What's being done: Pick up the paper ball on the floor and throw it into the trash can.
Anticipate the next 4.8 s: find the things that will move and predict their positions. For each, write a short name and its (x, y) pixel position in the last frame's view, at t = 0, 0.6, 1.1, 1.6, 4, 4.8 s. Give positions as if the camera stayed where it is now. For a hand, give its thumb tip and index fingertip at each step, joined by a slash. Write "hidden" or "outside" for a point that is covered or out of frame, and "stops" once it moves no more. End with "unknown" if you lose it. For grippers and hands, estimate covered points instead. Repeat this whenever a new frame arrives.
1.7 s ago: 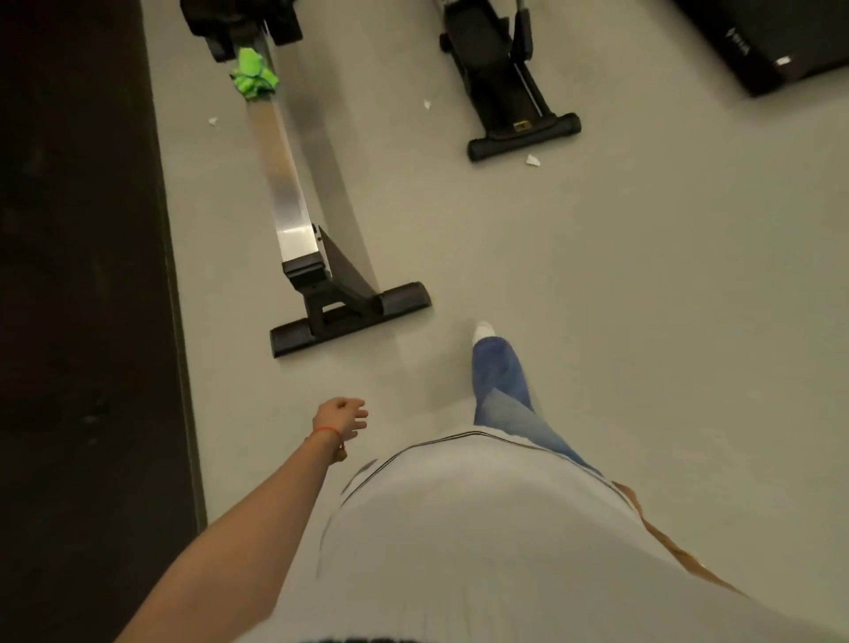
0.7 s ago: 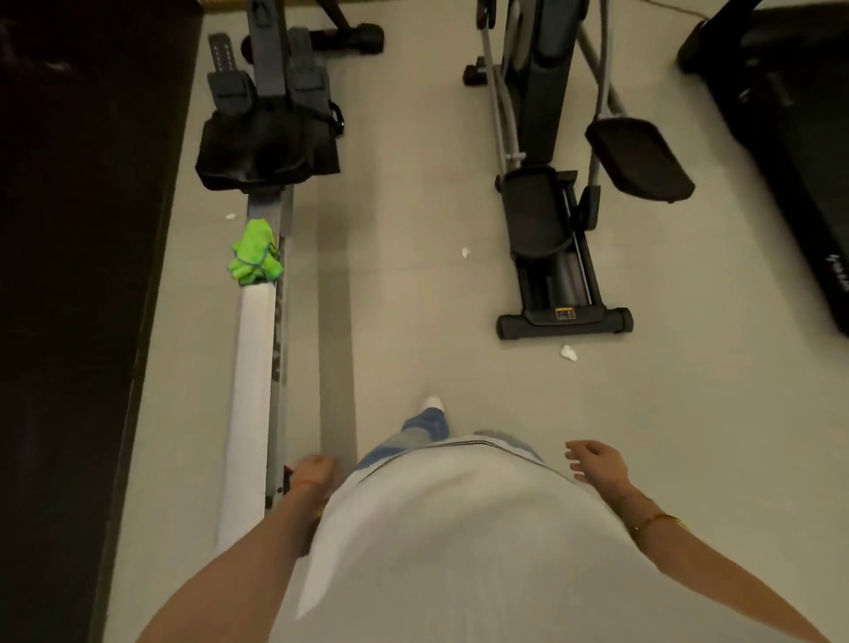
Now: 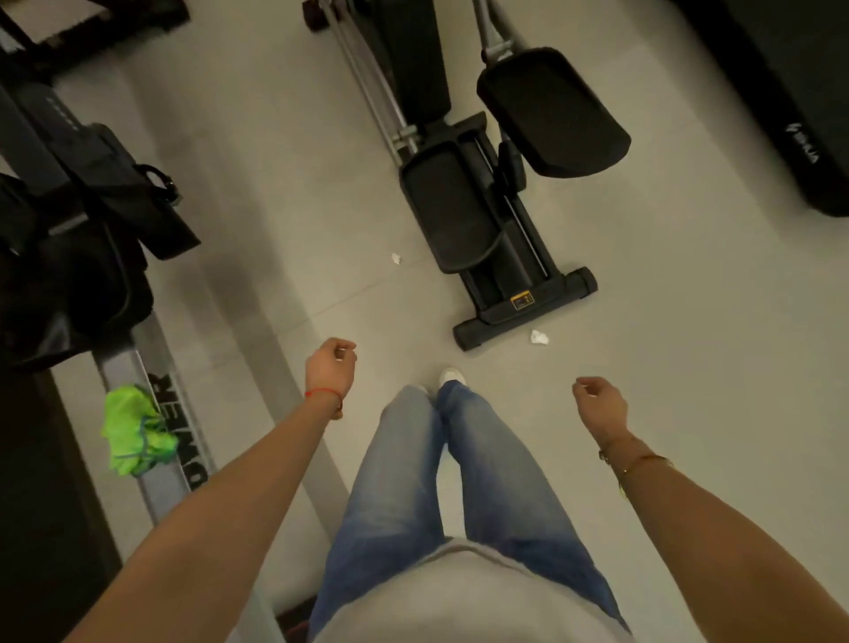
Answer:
small white paper ball: (395, 259) (395, 259) (400, 266) (386, 294) outside outside
larger white paper ball: (539, 337) (539, 337) (527, 335) (521, 329) hidden outside
left hand: (345, 359)/(355, 354) (397, 276)/(393, 265) (398, 268)/(402, 266) (385, 296)/(393, 290) outside outside
right hand: (577, 389)/(576, 387) (523, 328)/(534, 320) (522, 336)/(526, 332) (518, 334)/(517, 328) outside outside

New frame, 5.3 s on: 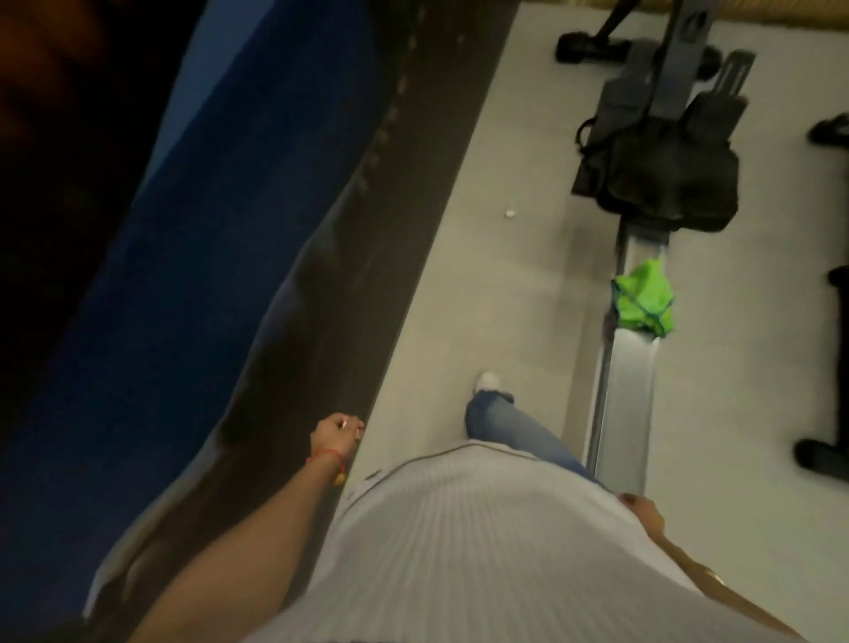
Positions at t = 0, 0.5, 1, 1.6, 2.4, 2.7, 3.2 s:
small white paper ball: (345, 424) (409, 292) (458, 192) (501, 71) (467, 135) (467, 183) (473, 162)
larger white paper ball: (597, 447) (644, 278) (636, 193) (640, 75) hidden hidden hidden
white paper ball: (509, 212) (509, 212) (509, 212) (509, 212) (509, 212) (509, 210) (518, 179)
left hand: (354, 425)/(363, 430) (411, 293)/(414, 301) (453, 185)/(458, 193) (507, 73)/(517, 71) (472, 134)/(476, 136) (472, 181)/(475, 184) (472, 156)/(477, 159)
right hand: (608, 492)/(609, 509) (645, 258)/(638, 282) (639, 181)/(636, 196) (633, 61)/(633, 77) (525, 145)/(530, 146) (506, 199)/(512, 197) (519, 164)/(516, 169)

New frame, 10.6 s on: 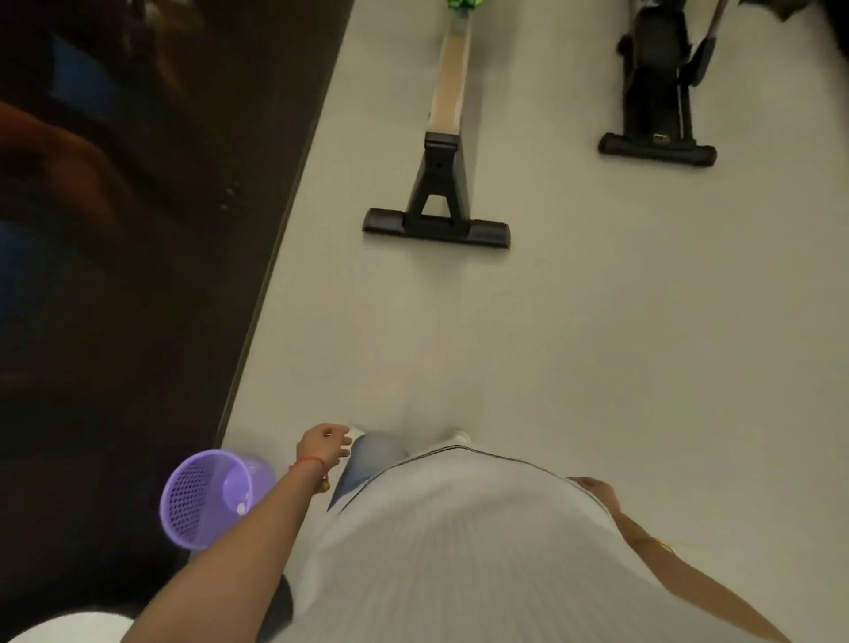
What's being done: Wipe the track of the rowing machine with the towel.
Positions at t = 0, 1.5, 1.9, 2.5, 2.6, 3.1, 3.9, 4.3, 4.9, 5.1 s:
green towel: (464, 4) (464, 4) (464, 4) (464, 4) (464, 4) (463, 3) outside outside outside outside
left hand: (340, 433)/(350, 435) (531, 102)/(528, 117) (523, 40)/(523, 54) outside outside outside/(456, 3) outside outside outside outside

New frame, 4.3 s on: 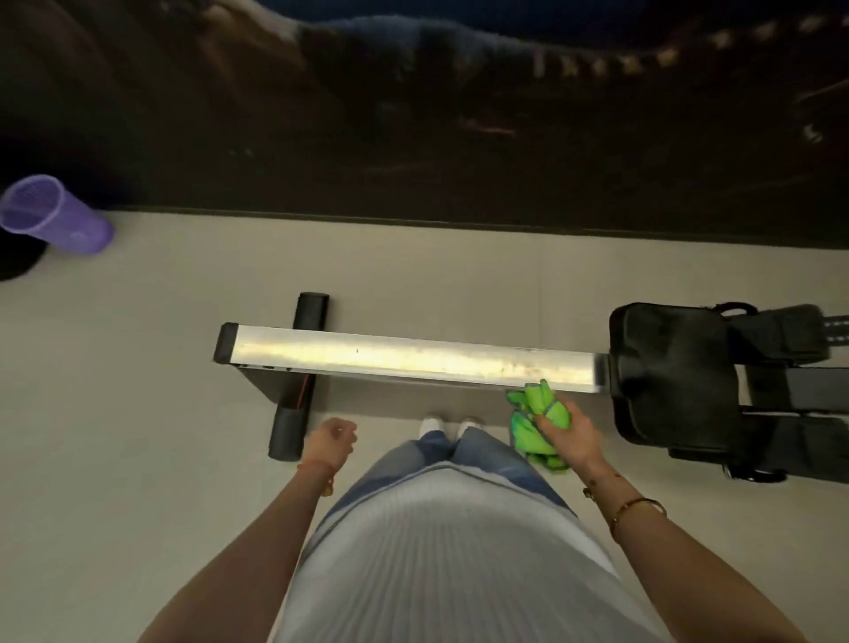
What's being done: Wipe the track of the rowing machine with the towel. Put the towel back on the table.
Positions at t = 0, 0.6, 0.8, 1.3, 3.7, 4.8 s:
green towel: (537, 424) (524, 413) (486, 406) (309, 397) outside outside
left hand: (350, 428)/(355, 432) (339, 549)/(350, 544) (347, 605)/(356, 599) outside outside outside
right hand: (535, 421)/(548, 406) (514, 413)/(534, 405) (469, 408)/(489, 395) (283, 409)/(300, 389) outside outside

